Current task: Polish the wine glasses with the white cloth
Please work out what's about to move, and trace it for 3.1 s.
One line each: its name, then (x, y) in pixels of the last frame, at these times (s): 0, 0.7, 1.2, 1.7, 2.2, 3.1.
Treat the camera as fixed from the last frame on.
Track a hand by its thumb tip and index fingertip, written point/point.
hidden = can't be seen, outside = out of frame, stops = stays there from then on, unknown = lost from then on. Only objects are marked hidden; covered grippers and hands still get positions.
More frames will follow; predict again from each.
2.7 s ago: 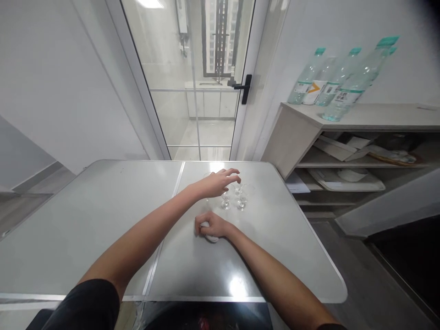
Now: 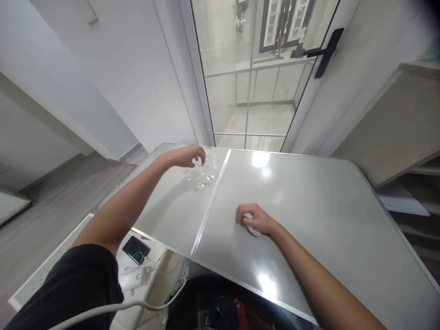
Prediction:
white cloth: (250, 224) (250, 223) (250, 221) (250, 213) (257, 205) (259, 188)
bunch of clear wine glasses: (203, 173) (174, 185) (169, 183) stops
clear wine glass: hidden hidden hidden (171, 194) (174, 190) (241, 186)
left hand: (193, 165)/(201, 167) (168, 181)/(173, 178) (165, 173)/(169, 166) (181, 198)/(173, 195) (182, 192)/(179, 193) (237, 192)/(237, 182)
right hand: (247, 221)/(241, 224) (247, 221)/(241, 225) (246, 217)/(238, 218) (246, 211)/(250, 206) (262, 197)/(269, 196) (258, 199)/(264, 195)

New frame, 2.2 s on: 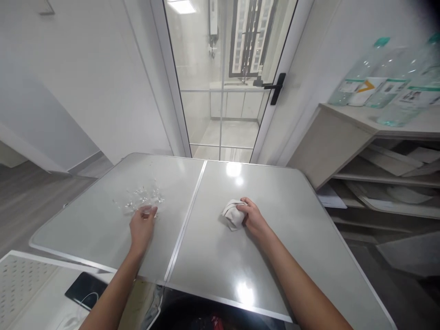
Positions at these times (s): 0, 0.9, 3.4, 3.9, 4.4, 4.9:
white cloth: (233, 214) (234, 198) (231, 208) stops
clear wine glass: (146, 206) (218, 197) (226, 207) stops
left hand: (156, 208)/(152, 209) (214, 203)/(214, 193) (224, 213)/(223, 203) (226, 209)/(219, 219) (227, 214)/(222, 215) (224, 212)/(222, 210)
right hand: (237, 206)/(243, 205) (233, 208)/(239, 204) (238, 198)/(238, 206) (240, 206)/(241, 208) (239, 200)/(238, 207) (241, 197)/(240, 205)

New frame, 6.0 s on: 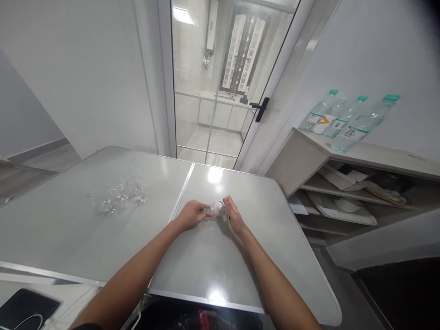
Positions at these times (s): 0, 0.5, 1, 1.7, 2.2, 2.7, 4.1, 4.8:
white cloth: (220, 209) (220, 210) (226, 202) (226, 205) (223, 205) (226, 204) (220, 218) (222, 220)
clear wine glass: (214, 210) (215, 211) (219, 206) (216, 198) (217, 204) (219, 211) (224, 209) (226, 209)
left hand: (212, 213)/(207, 216) (211, 214)/(210, 210) (216, 214)/(207, 221) (210, 203)/(210, 207) unknown
right hand: (227, 200)/(225, 207) (230, 198)/(226, 208) (227, 212)/(228, 213) (228, 203)/(229, 194) (228, 199)/(227, 196) (236, 196)/(230, 197) (221, 216)/(221, 205) (222, 217)/(222, 208)

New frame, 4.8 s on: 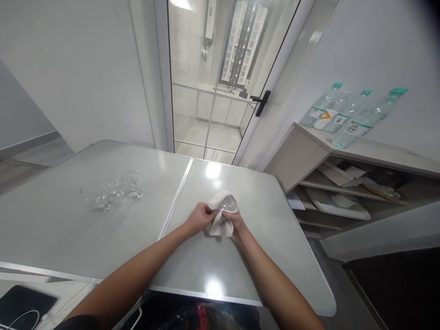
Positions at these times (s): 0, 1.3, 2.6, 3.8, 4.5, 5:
white cloth: (221, 216) (217, 216) (213, 225) (221, 221) (216, 233) (235, 231)
clear wine glass: (225, 205) (223, 206) (209, 204) (213, 208) (208, 198) (209, 194)
left hand: (222, 215)/(212, 221) (217, 215)/(213, 220) (211, 205)/(209, 194) (218, 218)/(214, 200) (214, 206)/(207, 187) (213, 202)/(205, 183)
right hand: (221, 213)/(220, 204) (214, 211)/(217, 204) (211, 214)/(209, 213) (216, 202)/(217, 203) (215, 226)/(203, 213) (214, 223)/(204, 209)

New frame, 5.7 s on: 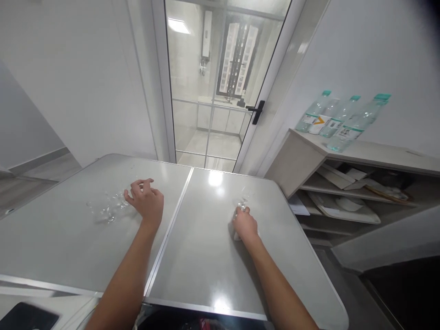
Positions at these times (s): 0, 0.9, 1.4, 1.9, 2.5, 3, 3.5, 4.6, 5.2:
white cloth: (236, 232) (213, 231) (216, 226) (220, 228) (217, 222) (228, 208) (218, 217) stops
clear wine glass: (141, 192) (186, 197) (219, 206) (202, 204) (200, 203) (205, 200) (214, 215) stops
left hand: (153, 191)/(155, 182) (190, 201)/(196, 207) (215, 221)/(215, 215) (197, 196)/(202, 195) (210, 206)/(203, 201) (207, 207)/(205, 203) (213, 223)/(214, 212) (217, 222)/(211, 223) (214, 223)/(214, 211)
right hand: (240, 219)/(238, 213) (211, 224)/(213, 203) (218, 212)/(215, 213) (224, 205)/(215, 205) (224, 203)/(216, 207) (234, 204)/(231, 205) (220, 217)/(224, 196) (227, 207)/(219, 200) (224, 208)/(221, 197)

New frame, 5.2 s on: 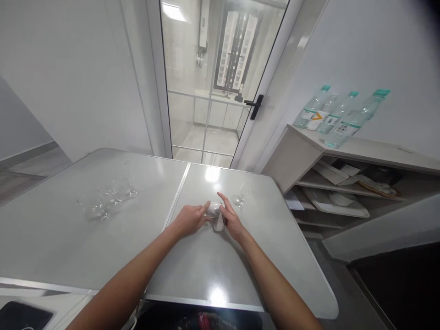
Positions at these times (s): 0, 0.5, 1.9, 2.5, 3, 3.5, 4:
white cloth: (216, 215) (217, 215) (219, 212) (225, 203) (224, 217) (219, 222) (225, 220)
clear wine glass: (212, 210) (212, 215) (213, 207) (210, 194) (218, 213) (216, 207) (217, 205)
left hand: (211, 219)/(210, 207) (210, 212)/(204, 222) (209, 212)/(207, 201) (207, 203)/(204, 209) (212, 212)/(212, 221) (215, 216)/(202, 223) (212, 212)/(200, 220)
right hand: (221, 205)/(218, 193) (221, 218)/(216, 197) (225, 211)/(225, 192) (231, 206)/(232, 196) (225, 213)/(224, 195) (231, 206)/(225, 194) (231, 201)/(228, 195)

